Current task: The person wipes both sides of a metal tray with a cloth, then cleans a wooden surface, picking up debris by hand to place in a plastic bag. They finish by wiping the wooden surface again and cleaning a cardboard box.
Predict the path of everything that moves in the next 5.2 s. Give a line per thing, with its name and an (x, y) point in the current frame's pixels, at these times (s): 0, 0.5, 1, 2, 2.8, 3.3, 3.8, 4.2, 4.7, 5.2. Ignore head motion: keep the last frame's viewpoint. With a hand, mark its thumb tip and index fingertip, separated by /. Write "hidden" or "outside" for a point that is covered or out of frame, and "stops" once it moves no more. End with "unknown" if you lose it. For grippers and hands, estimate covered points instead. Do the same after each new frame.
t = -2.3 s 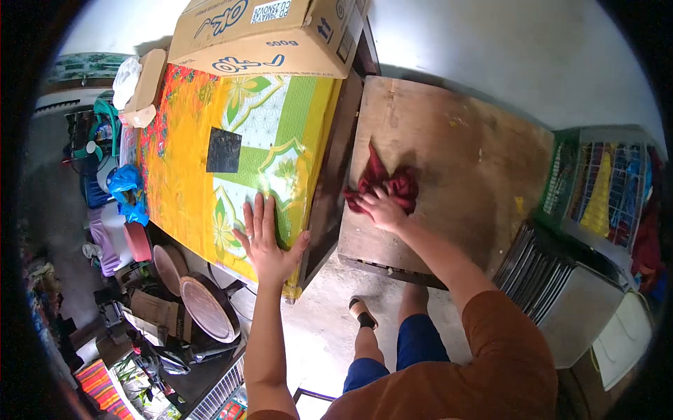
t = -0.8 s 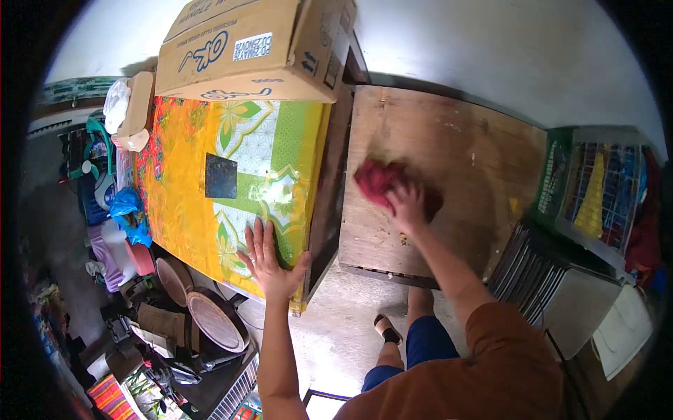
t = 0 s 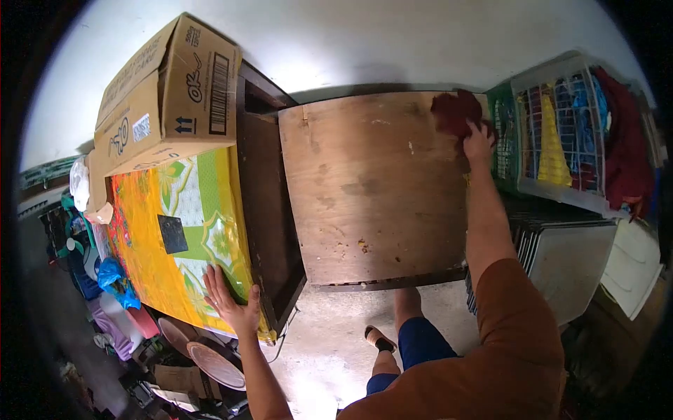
dark red cloth: (457, 113) (403, 195) (459, 110) (437, 233) (430, 245) (437, 185) (462, 235) (412, 149) (453, 177) (467, 122)
right hand: (470, 139)/(469, 119) (419, 211)/(417, 194) (468, 118)/(462, 100) (437, 247)/(448, 231) (433, 263)/(451, 251) (429, 196)/(446, 191) (457, 231)/(470, 248) (400, 158)/(418, 145) (452, 188)/(471, 181) (465, 110)/(486, 115)

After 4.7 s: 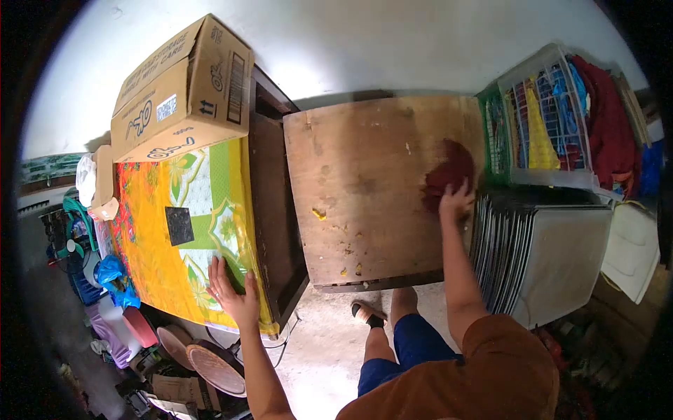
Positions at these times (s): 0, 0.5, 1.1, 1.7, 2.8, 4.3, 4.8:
dark red cloth: (449, 174) (459, 123) (460, 122) (310, 132) (331, 209) (410, 102) (454, 180)
right hand: (448, 185)/(466, 177) (457, 111)/(477, 116) (460, 125)/(476, 122) (309, 156)/(296, 141) (341, 225)/(337, 209) (421, 114)/(412, 101) (452, 203)/(458, 187)

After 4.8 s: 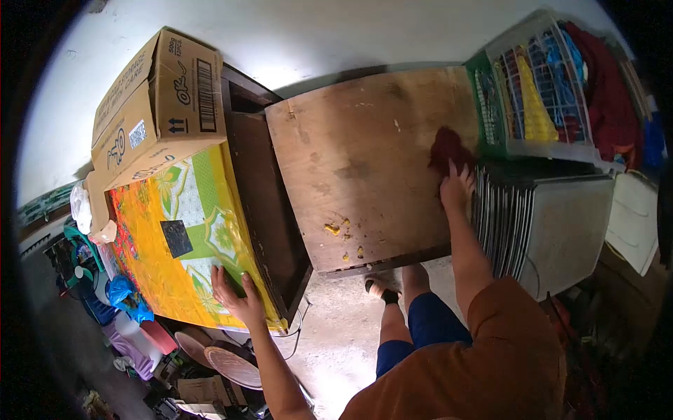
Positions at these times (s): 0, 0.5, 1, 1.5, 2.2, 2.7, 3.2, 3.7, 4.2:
dark red cloth: (448, 153) (456, 211) (352, 216) (320, 214) (351, 285) (360, 252) (341, 305) (322, 298) (363, 209)
yellow food scraps: (335, 229) (335, 229) (335, 229) (334, 231) (355, 259) (366, 274) (354, 337) (340, 365) (340, 365)
left hand: (243, 275)/(221, 268) (241, 292)/(217, 289) (349, 292)/(362, 284) (365, 267)/(379, 265) (358, 265)/(368, 257) (359, 271)/(367, 271) (348, 337)/(354, 329) (332, 365)/(339, 357) (332, 365)/(340, 358)
right hand: (449, 177)/(453, 160) (444, 227)/(457, 216) (358, 217)/(357, 193) (344, 224)/(327, 221) (369, 289)/(355, 287) (366, 271)/(358, 259) (364, 307)/(347, 303) (317, 302)/(310, 285) (359, 223)/(364, 198)

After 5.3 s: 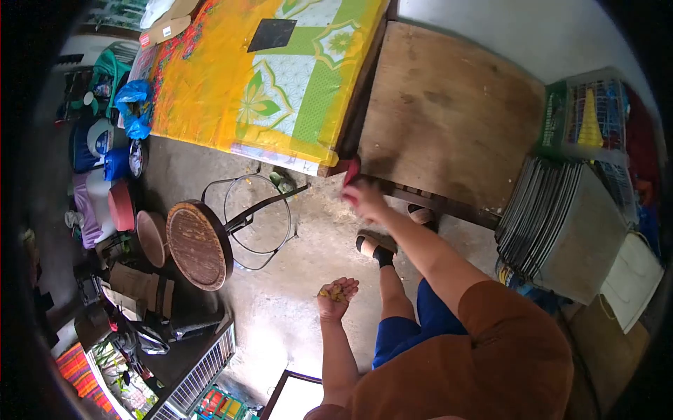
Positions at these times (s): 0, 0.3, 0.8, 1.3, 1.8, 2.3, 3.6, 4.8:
dark red cloth: (352, 176) (442, 189) (335, 204) (350, 187) (458, 128) (357, 191) (379, 166) (497, 174)
yellow food scraps: (333, 293) (316, 283) (308, 279) (313, 280) (319, 277) (326, 272) (306, 259) (327, 227)
left hand: (330, 285)/(344, 279) (313, 274)/(327, 269) (304, 270)/(319, 264) (309, 272)/(321, 266) (313, 269)/(326, 263) (320, 263)/(333, 257) (302, 247)/(318, 243) (324, 218)/(339, 219)
right hand: (358, 204)/(345, 192) (444, 213)/(451, 194) (345, 204)/(342, 179) (340, 196)/(349, 176) (465, 137)/(479, 122) (365, 208)/(355, 190) (385, 178)/(380, 159) (490, 184)/(498, 176)

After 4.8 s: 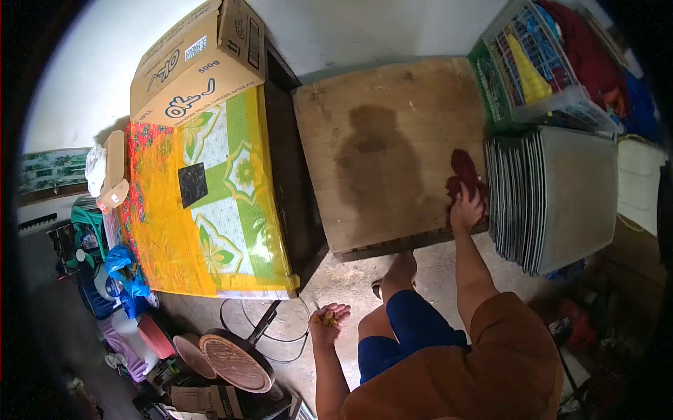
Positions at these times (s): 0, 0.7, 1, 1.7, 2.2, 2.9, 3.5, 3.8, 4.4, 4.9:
dark red cloth: (463, 181) (406, 222) (440, 178) hidden hidden (187, 201) (152, 311) (137, 297) (110, 296) (110, 296)
yellow food scraps: (327, 317) (314, 342) (311, 352) (295, 341) (291, 336) (220, 343) (214, 351) (187, 346) (135, 287) hidden
left hand: (322, 310)/(334, 306) (308, 335)/(320, 328) (304, 346)/(313, 337) (288, 335)/(295, 325) (285, 331)/(291, 320) (214, 337)/(215, 333) (207, 344)/(208, 340) (182, 342)/(179, 336) (129, 285)/(128, 279) (116, 277)/(117, 271)
right hand: (461, 194)/(465, 182) (418, 227)/(413, 221) (425, 183)/(436, 169) (299, 119)/(288, 128) (323, 150)/(325, 154) (225, 201)/(219, 176) (188, 302)/(174, 295) (174, 285)/(158, 268) (132, 268)/(125, 264) (115, 264)/(111, 258)

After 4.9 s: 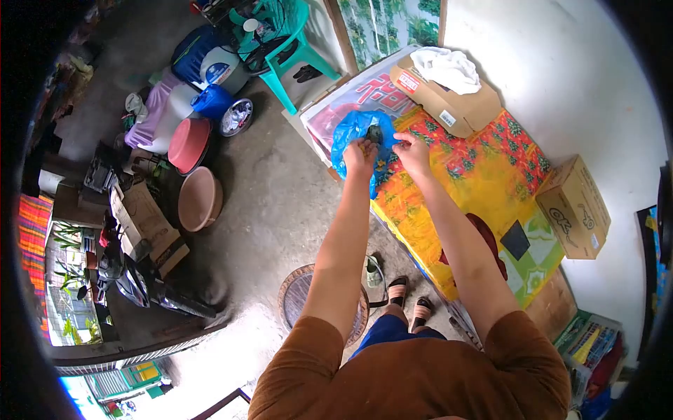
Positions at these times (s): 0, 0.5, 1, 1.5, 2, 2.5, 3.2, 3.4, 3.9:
blue plastic bag: (364, 145) (366, 142) (361, 148) (359, 149) (362, 150) (359, 151) (355, 145) (354, 129) (407, 149)
left hand: (357, 139)/(364, 136) (372, 160)/(368, 150) (349, 191)/(348, 182) (349, 192)/(349, 187) (353, 193)/(353, 186) (343, 185)/(328, 171) (322, 152)/(321, 146) (301, 110)/(302, 103) (386, 130)/(380, 115)
right hand: (393, 146)/(394, 135) (402, 125)/(404, 117) (390, 181)/(396, 168) (382, 167)/(384, 168) (384, 161)/(389, 159) (379, 174)/(379, 173) (383, 126)/(381, 120) (398, 95)/(399, 91) (428, 129)/(425, 117)

